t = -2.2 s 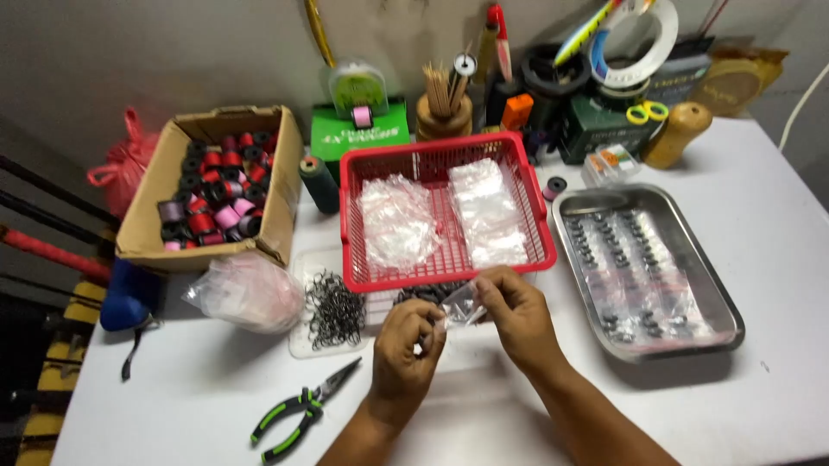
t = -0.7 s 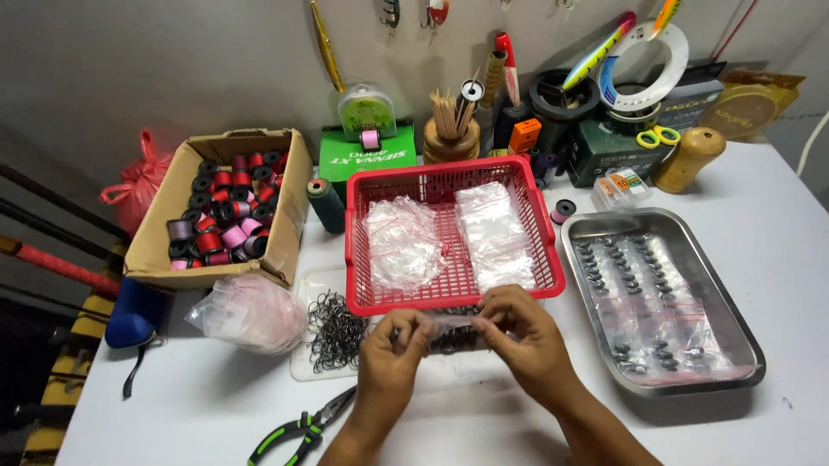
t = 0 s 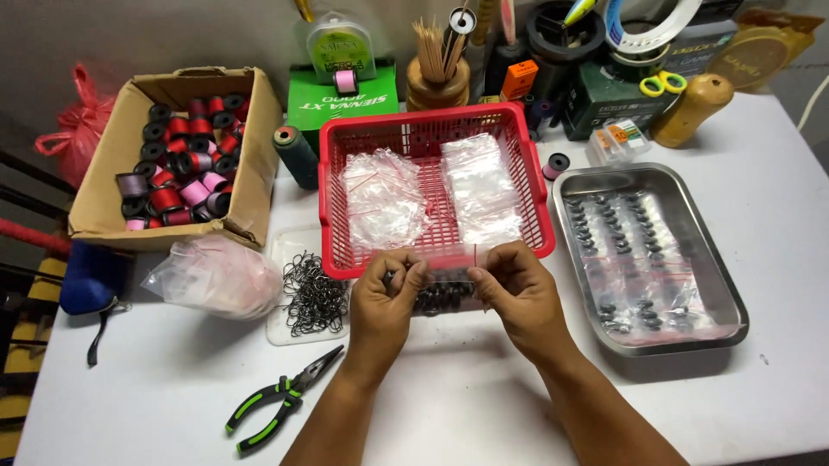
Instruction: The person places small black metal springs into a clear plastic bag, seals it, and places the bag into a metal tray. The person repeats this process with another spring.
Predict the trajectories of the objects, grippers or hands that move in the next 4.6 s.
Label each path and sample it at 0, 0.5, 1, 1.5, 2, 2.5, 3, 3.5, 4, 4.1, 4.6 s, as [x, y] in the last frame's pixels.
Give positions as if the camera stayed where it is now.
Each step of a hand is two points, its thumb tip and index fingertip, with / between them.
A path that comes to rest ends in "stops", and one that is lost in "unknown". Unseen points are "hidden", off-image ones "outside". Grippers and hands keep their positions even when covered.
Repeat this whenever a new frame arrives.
small clear zip bag: [447, 263] [444, 268] [447, 270] [448, 281] [449, 279] [447, 283] [447, 283] [457, 261] [480, 255] [488, 251] [477, 267]
few small black metal pieces: [389, 277] [381, 295] [395, 305] [402, 298] [402, 300] [396, 298] [398, 299] hidden hidden hidden hidden
left hand: [423, 263]/[398, 295] [409, 274]/[396, 302] [426, 286]/[404, 313] [435, 280]/[410, 305] [434, 278]/[410, 307] [427, 274]/[404, 303] [430, 276]/[408, 304] [391, 284]/[407, 301] stops
right hand: [473, 270]/[482, 268] [477, 268]/[476, 271] [476, 263]/[477, 267] [469, 273]/[475, 268] [473, 274]/[468, 264] [476, 265]/[474, 266] [469, 274]/[467, 272] [471, 281]/[470, 279] [511, 254]/[491, 282] [496, 261]/[477, 258] [489, 275]/[466, 278]

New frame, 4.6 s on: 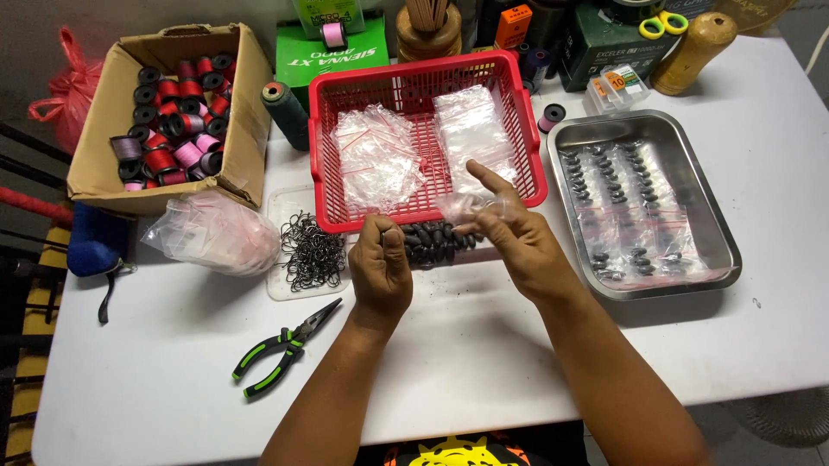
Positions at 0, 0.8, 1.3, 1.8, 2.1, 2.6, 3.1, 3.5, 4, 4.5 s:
small clear zip bag: [469, 208] [473, 215] [481, 209] [466, 207] [483, 204] [550, 173] [599, 171] [495, 221] [449, 236] [448, 232]
left hand: [387, 233]/[398, 246] [390, 234]/[398, 248] [392, 234]/[401, 246] [392, 234]/[400, 248] [380, 232]/[401, 243] [475, 256]/[492, 244] [546, 329]/[540, 235] [490, 308]/[429, 194] [357, 279]/[308, 181] [426, 231]/[403, 169]
right hand: [481, 216]/[459, 221] [519, 196]/[465, 206] [507, 204]/[453, 209] [475, 229]/[454, 214] [471, 228]/[453, 195] [539, 219]/[544, 148] [593, 246]/[582, 158] [508, 264]/[473, 187] [411, 293]/[407, 231] [453, 285]/[426, 230]

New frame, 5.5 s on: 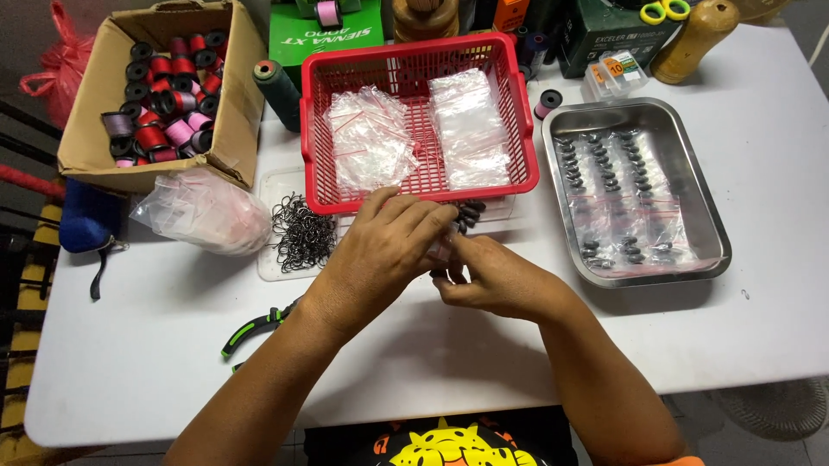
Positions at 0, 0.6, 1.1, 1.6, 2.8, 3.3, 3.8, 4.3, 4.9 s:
small clear zip bag: [438, 249] [416, 225] [405, 206] [430, 228] [425, 219] [422, 181] [417, 191] [417, 179] [427, 181]
few small black metal pieces: hidden hidden hidden [474, 133] hidden [421, 195] [419, 203] [423, 203] [427, 202]
left hand: [441, 249]/[453, 213] [426, 238]/[430, 197] [377, 170]/[435, 171] [410, 194]/[470, 206] [397, 189]/[458, 204] [440, 207]/[445, 195] [445, 210]/[445, 208] [412, 197]/[420, 192] [414, 191]/[417, 186]
right hand: [441, 283]/[442, 267] [445, 277]/[411, 217] [476, 204]/[477, 179] [470, 149]/[463, 126] [418, 208]/[426, 194] [432, 172]/[434, 170] [429, 180]/[431, 178] [423, 162]/[423, 141] [438, 192]/[436, 185]

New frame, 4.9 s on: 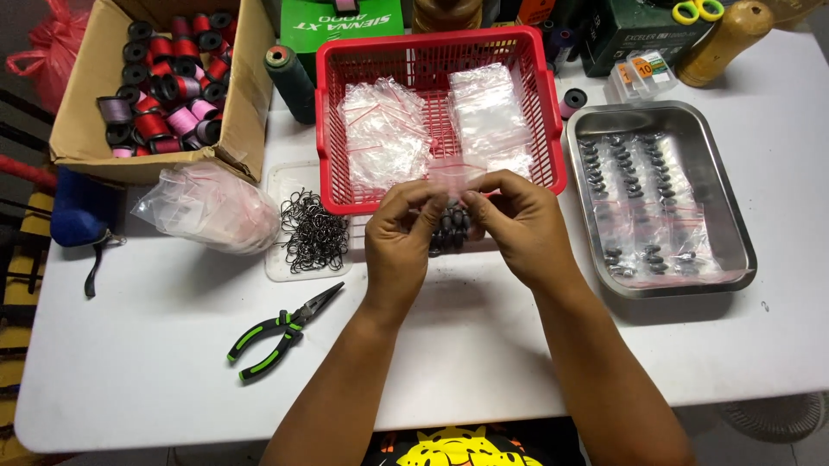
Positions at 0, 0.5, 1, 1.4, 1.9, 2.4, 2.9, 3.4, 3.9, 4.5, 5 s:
small clear zip bag: [455, 185] [461, 200] [464, 204] [463, 198] stops
left hand: [443, 195]/[445, 190] [448, 201]/[452, 197] [449, 200]/[451, 191] [447, 200]/[451, 196] [450, 202]/[452, 195] [451, 202]/[454, 196] [447, 200]/[451, 195] [462, 205]/[459, 194] [448, 202]/[452, 197] stops

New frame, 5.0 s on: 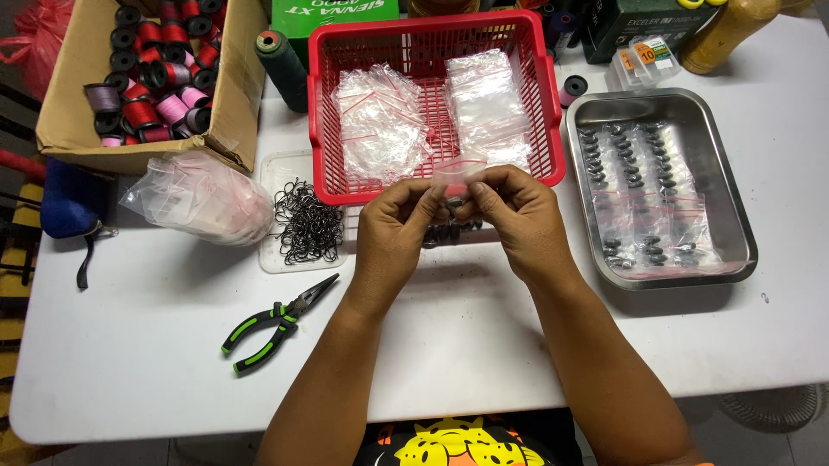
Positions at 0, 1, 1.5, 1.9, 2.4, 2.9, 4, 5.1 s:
left hand: [439, 187]/[446, 184] [460, 199]/[454, 184] [439, 188]/[443, 188] stops

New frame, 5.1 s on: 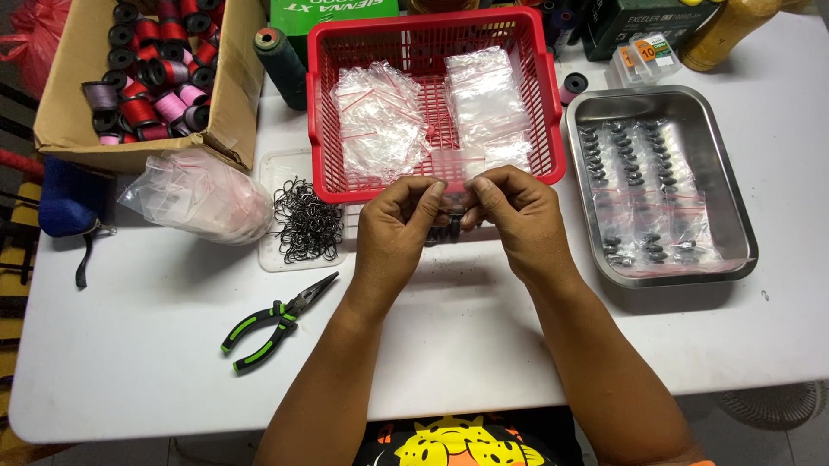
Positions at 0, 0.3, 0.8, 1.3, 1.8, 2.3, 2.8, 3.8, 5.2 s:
left hand: [439, 187]/[446, 186] [442, 187]/[448, 187] [444, 188]/[448, 188] [441, 185]/[449, 189] [441, 185]/[447, 191] [442, 185]/[448, 191] [441, 186]/[449, 192] [464, 209]/[451, 179] [455, 200]/[459, 191]
right hand: [479, 178]/[469, 185] [480, 180]/[470, 187] [480, 179]/[470, 186] [480, 180]/[470, 187] [480, 179]/[468, 188] [479, 180]/[470, 188] [478, 180]/[469, 188] [463, 195]/[461, 185] [472, 188]/[465, 183]

